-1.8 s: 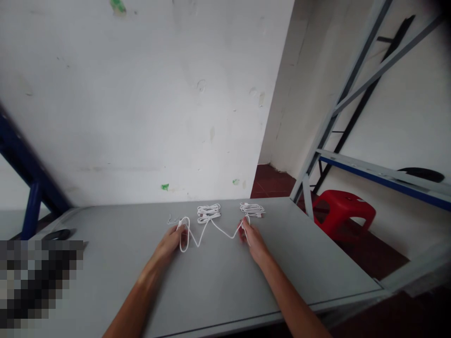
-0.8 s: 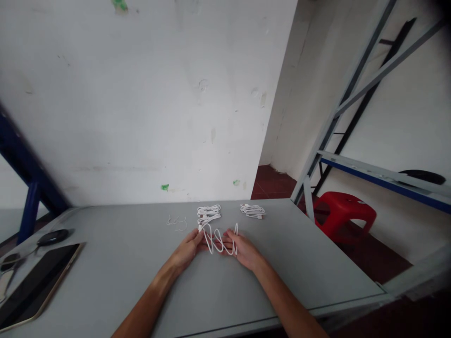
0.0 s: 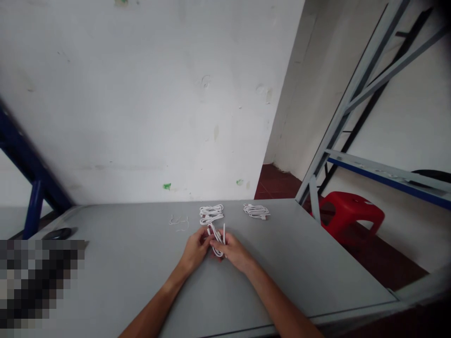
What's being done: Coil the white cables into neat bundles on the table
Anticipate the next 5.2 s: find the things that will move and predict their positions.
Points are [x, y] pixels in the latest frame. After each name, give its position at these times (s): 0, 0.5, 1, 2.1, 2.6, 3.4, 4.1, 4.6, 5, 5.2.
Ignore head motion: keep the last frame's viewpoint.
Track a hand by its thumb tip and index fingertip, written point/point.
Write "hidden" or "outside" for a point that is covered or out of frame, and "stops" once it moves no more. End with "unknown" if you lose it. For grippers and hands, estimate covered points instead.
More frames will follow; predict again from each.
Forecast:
white cable: [218, 241] [213, 245] [217, 246] [221, 234] [219, 232] [222, 234] [217, 235] [213, 231] stops
thin white twist tie: [182, 230] [182, 230] [182, 230] [203, 228] [208, 233] [216, 240] [223, 231] [221, 230] [219, 229] [217, 228]
left hand: [215, 235]/[215, 234] [217, 237]/[216, 233] [215, 236]/[217, 232] [200, 231]/[203, 235] [215, 245]/[219, 246] [217, 240]/[222, 240] [215, 240]/[219, 247] [220, 238]/[219, 248] [216, 235]/[219, 244] [218, 235]/[223, 240]
right hand: [210, 240]/[210, 238] [208, 255]/[210, 241] [211, 246]/[211, 252] [219, 232]/[222, 239] [215, 237]/[216, 241] [222, 229]/[219, 234] [217, 234]/[211, 241] [216, 238]/[212, 221] [215, 235]/[209, 224] [216, 232]/[210, 227]

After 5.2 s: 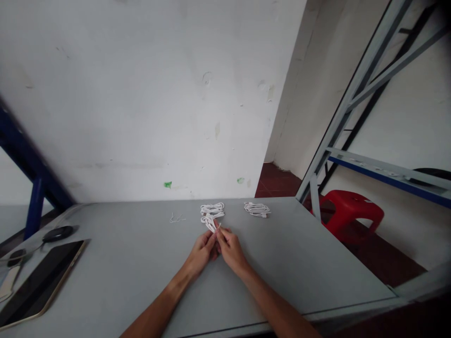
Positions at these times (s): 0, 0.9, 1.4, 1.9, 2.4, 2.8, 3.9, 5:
left hand: [219, 233]/[224, 238] [217, 232]/[221, 237] [216, 231]/[217, 239] [216, 231]/[216, 241] [215, 233]/[208, 244] [217, 235]/[210, 245] [218, 234]/[215, 247] [217, 234]/[214, 247]
right hand: [217, 230]/[211, 225] [216, 231]/[212, 240] [219, 230]/[217, 233] [220, 232]/[217, 233] [220, 239]/[211, 239] [220, 241]/[215, 247] [217, 239]/[216, 248] [217, 238]/[217, 248]

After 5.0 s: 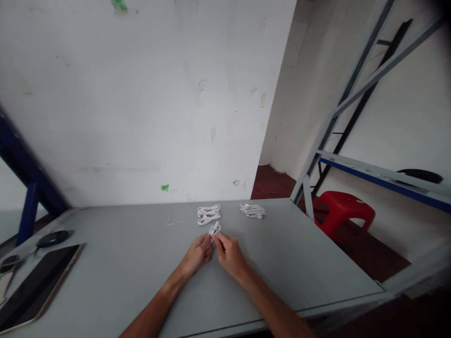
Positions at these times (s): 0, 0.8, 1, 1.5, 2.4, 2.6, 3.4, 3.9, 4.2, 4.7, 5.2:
white cable: [214, 233] [212, 231] [211, 232] [215, 231] [207, 232] [213, 227] [209, 221] stops
white cable: [253, 213] [253, 213] [253, 213] [253, 213] [253, 213] [253, 213] [253, 213] [253, 213] [253, 213] [253, 221] [215, 243]
left hand: [213, 235]/[210, 248] [214, 233]/[213, 245] [212, 231]/[210, 246] [219, 240]/[222, 243] [210, 231]/[207, 230] [208, 226]/[202, 229] [202, 275]/[203, 246] [202, 270]/[203, 246] [194, 241]/[193, 233] [194, 235]/[194, 241] [210, 239]/[208, 244]
right hand: [214, 239]/[214, 249] [213, 236]/[214, 250] [213, 242]/[209, 245] [217, 232]/[217, 242] [219, 240]/[213, 237] [222, 234]/[220, 222] [217, 268]/[220, 240] [221, 258]/[223, 238] [247, 224]/[247, 215] [246, 222]/[245, 225] [213, 237]/[214, 244]

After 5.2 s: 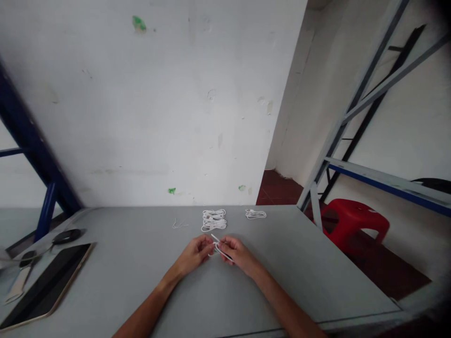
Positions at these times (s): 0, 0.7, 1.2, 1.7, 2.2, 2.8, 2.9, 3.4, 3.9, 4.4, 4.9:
white cable: [221, 249] [209, 241] [207, 246] [204, 242] [204, 242] [204, 242] [205, 238] [212, 239] [217, 240] [213, 232] [214, 233]
left hand: [216, 244]/[214, 249] [185, 233]/[179, 242] [173, 231]/[169, 239] [185, 247]/[176, 234] [190, 275]/[183, 251] [223, 244]/[215, 250] [221, 246]/[215, 251] [218, 241]/[215, 253] [206, 229]/[208, 230] [217, 241]/[221, 237] [220, 245]/[226, 240]
right hand: [219, 243]/[219, 249] [244, 240]/[248, 245] [245, 232]/[248, 238] [240, 243]/[244, 230] [236, 264]/[244, 239] [229, 235]/[234, 236] [231, 236]/[235, 237] [238, 233]/[238, 234] [243, 224]/[241, 222] [228, 239]/[223, 240] [227, 240]/[222, 239]

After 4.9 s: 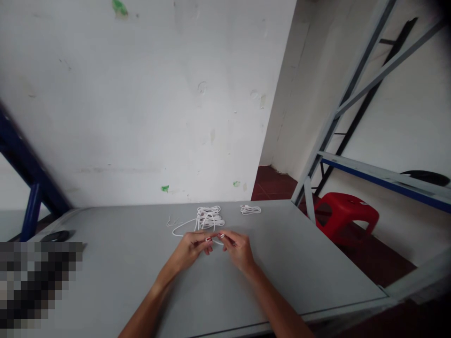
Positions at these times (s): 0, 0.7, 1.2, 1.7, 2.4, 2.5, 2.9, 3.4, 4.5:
white cable: [204, 230] [207, 242] [206, 240] [197, 238] [211, 233] [210, 235] [209, 241] [212, 236] [218, 244]
left hand: [213, 241]/[219, 236] [201, 225]/[205, 236] [207, 250]/[199, 242] [189, 221]/[189, 229] [160, 221]/[160, 227] [161, 221]/[163, 227] [186, 223]/[184, 231] [197, 228]/[194, 234] [216, 236]/[222, 242]
right hand: [220, 236]/[216, 236] [227, 225]/[225, 232] [216, 259]/[222, 251] [225, 241]/[230, 251] [269, 219]/[266, 223] [265, 217]/[262, 222] [237, 222]/[240, 229] [236, 222]/[238, 227] [218, 233]/[216, 233]

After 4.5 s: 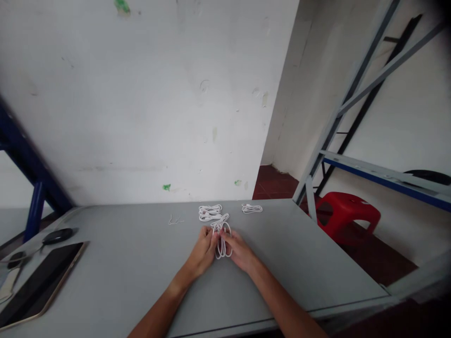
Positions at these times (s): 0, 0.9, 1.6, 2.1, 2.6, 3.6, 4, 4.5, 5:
white cable: [222, 241] [219, 236] [216, 242] [216, 241] [220, 238] [223, 232] [226, 230] [228, 228] [229, 227]
thin white twist tie: [177, 222] [177, 222] [177, 222] [177, 222] [177, 222] [177, 222] [177, 217] [176, 216] [175, 213]
left hand: [219, 234]/[224, 240] [222, 238]/[221, 242] [218, 235]/[218, 238] [213, 231]/[213, 231] [217, 234]/[220, 234] [176, 223]/[178, 223] [173, 221]/[175, 219] [171, 215]/[173, 213] [175, 214]/[176, 210]
right hand: [220, 231]/[218, 232] [215, 237]/[210, 229] [210, 250]/[211, 230] [215, 239]/[210, 236] [217, 238]/[212, 235] [222, 229]/[223, 239] [224, 225]/[224, 237] [227, 223]/[225, 234] [228, 223]/[227, 235]

